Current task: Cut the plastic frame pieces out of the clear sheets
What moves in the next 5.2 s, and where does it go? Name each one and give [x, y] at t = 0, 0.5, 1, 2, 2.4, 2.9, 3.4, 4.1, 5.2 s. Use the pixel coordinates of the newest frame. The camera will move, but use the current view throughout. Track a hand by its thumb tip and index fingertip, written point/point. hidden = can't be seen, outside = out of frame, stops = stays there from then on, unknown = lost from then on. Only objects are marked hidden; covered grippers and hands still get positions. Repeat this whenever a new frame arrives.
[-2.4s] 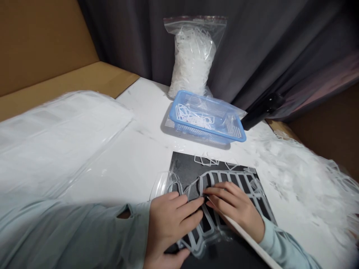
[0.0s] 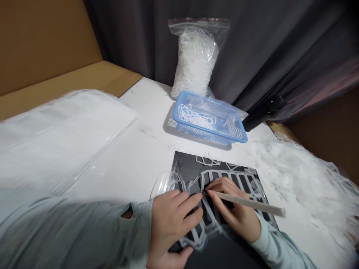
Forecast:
metal tweezers: [247, 203] [247, 217] [241, 234] [246, 219] [250, 213] [242, 236] [239, 235] [247, 227] [258, 166]
small white plastic frame piece: hidden hidden hidden hidden hidden hidden [209, 181] [207, 182] [226, 167]
left hand: [190, 245]/[202, 212] [194, 248]/[203, 211] [191, 250]/[203, 213] [193, 240]/[203, 201] [192, 241]/[204, 201] [193, 242]/[203, 204] [192, 244]/[203, 204] [191, 243]/[205, 204] [190, 239]/[206, 205]
right hand: [213, 193]/[209, 198] [213, 197]/[209, 201] [210, 196]/[208, 199] [213, 199]/[209, 201] [214, 197]/[211, 201] [210, 201]/[205, 202] [210, 200]/[204, 201] [219, 190]/[213, 192] [243, 162]/[237, 168]

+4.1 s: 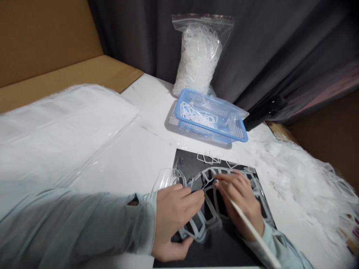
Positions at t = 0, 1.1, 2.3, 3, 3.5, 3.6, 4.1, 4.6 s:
metal tweezers: [247, 223] [258, 165] [263, 178] [325, 193] [248, 233] [238, 237] [226, 244] [202, 258]
clear plastic grid sheet: [215, 202] [219, 200] [213, 191] [230, 200] [231, 200] [231, 199] [235, 206] [247, 226]
small white plastic frame piece: [208, 179] [226, 165] hidden hidden hidden hidden hidden hidden
left hand: [191, 238]/[205, 201] [190, 234]/[206, 201] outside [166, 268]/[186, 242] [160, 244]/[183, 218] [161, 245]/[181, 219] [166, 250]/[183, 223] [171, 267]/[187, 241]
right hand: [220, 188]/[214, 189] [244, 160]/[237, 166] [245, 187]/[247, 188] [299, 190]/[297, 194] [218, 249]/[207, 236] [211, 251]/[201, 238] [199, 259]/[188, 246] [186, 250]/[176, 243]

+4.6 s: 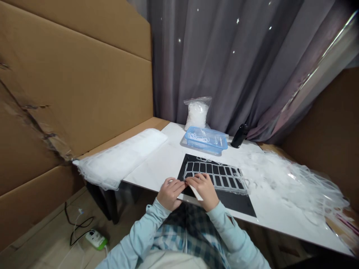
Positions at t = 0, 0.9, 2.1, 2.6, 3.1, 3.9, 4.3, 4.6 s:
metal tweezers: [195, 191] [202, 172] [202, 169] [203, 166] [202, 169] [200, 172] [198, 175] [200, 179]
left hand: [180, 194]/[188, 186] [180, 178]/[181, 181] [184, 177]/[185, 181] [181, 177]/[181, 180] [180, 180]/[181, 180] [177, 182]/[179, 184] [179, 181]/[180, 183] [178, 178]/[178, 180]
right hand: [187, 184]/[183, 183] [189, 175]/[184, 176] [188, 173]/[187, 178] [190, 170]/[188, 175] [188, 173]/[186, 177] [186, 176]/[185, 180] [185, 179]/[184, 183] [186, 178]/[185, 180]

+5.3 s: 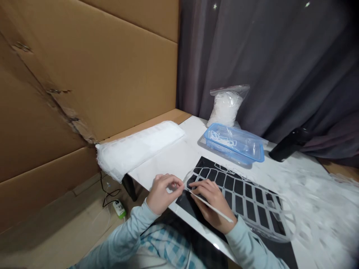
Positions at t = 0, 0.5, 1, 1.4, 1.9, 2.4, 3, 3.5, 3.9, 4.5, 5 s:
metal tweezers: [209, 205] [208, 206] [212, 205] [221, 199] [263, 180] [219, 193] [216, 195] [197, 231] [267, 181] [251, 191] [228, 202]
clear plastic grid sheet: [238, 200] [238, 200] [238, 199] [238, 199] [231, 195] [236, 196] [235, 192] [231, 196] [226, 193] [230, 194] [232, 193]
small white plastic frame piece: hidden hidden [191, 181] [193, 181] [231, 165] [213, 166] [213, 166] [213, 166] hidden hidden hidden
left hand: [181, 186]/[182, 188] [179, 184]/[179, 187] [184, 189]/[180, 189] [182, 192]/[178, 192] [181, 192]/[183, 190] [186, 210]/[193, 197] [183, 203]/[191, 197] [177, 205]/[189, 197] [178, 204]/[189, 197] [186, 208]/[199, 200] [188, 208]/[199, 199]
right hand: [193, 194]/[192, 198] [194, 194]/[192, 198] [195, 194]/[192, 198] [205, 183]/[203, 189] [243, 163]/[243, 167] [197, 192]/[200, 198] [196, 194]/[200, 200] [195, 201]/[189, 200] [250, 167]/[250, 166] [226, 181]/[225, 184] [207, 199]/[208, 204]

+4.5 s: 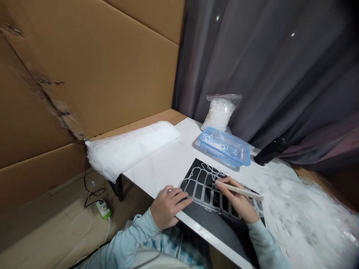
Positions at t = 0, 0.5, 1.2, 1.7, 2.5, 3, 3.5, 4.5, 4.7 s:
metal tweezers: [240, 191] [220, 202] [243, 198] [254, 192] [249, 197] [275, 223] outside [219, 238] [212, 240]
small white plastic frame piece: hidden hidden [220, 180] [220, 206] [222, 205] hidden hidden hidden hidden
left hand: [181, 207]/[193, 199] [182, 207]/[194, 199] [179, 208]/[194, 199] [178, 206]/[192, 198] [175, 208]/[190, 198] [184, 215]/[202, 201] [184, 213]/[202, 202] [182, 213]/[199, 205] [182, 214]/[199, 205]
right hand: [219, 183]/[218, 185] [201, 199]/[202, 204] [231, 181]/[228, 178] [234, 181]/[233, 184] [230, 193]/[233, 199] [241, 201]/[240, 203] [215, 237]/[211, 235] [206, 212]/[201, 210] [205, 211]/[199, 208]

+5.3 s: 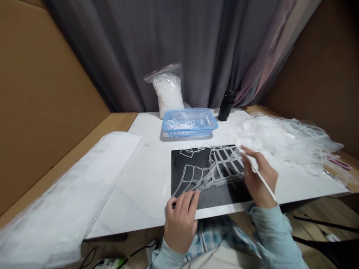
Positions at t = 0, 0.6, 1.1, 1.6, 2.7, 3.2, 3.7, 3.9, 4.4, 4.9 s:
metal tweezers: [260, 176] [245, 183] [237, 196] [231, 213] [253, 185] [249, 192] [244, 207] [240, 216] [296, 196] [257, 178]
left hand: [188, 214]/[199, 192] [187, 213]/[203, 193] [186, 213]/[206, 190] [186, 213]/[206, 191] [198, 208]/[209, 193] [202, 207]/[216, 188] stops
right hand: [245, 155]/[242, 153] [220, 175]/[218, 178] [216, 193]/[214, 194] [215, 189]/[213, 193] [228, 178]/[226, 180] [227, 188]/[223, 191] [226, 192]/[220, 197] [225, 192]/[218, 193] [279, 172]/[277, 169] [235, 165]/[233, 164]

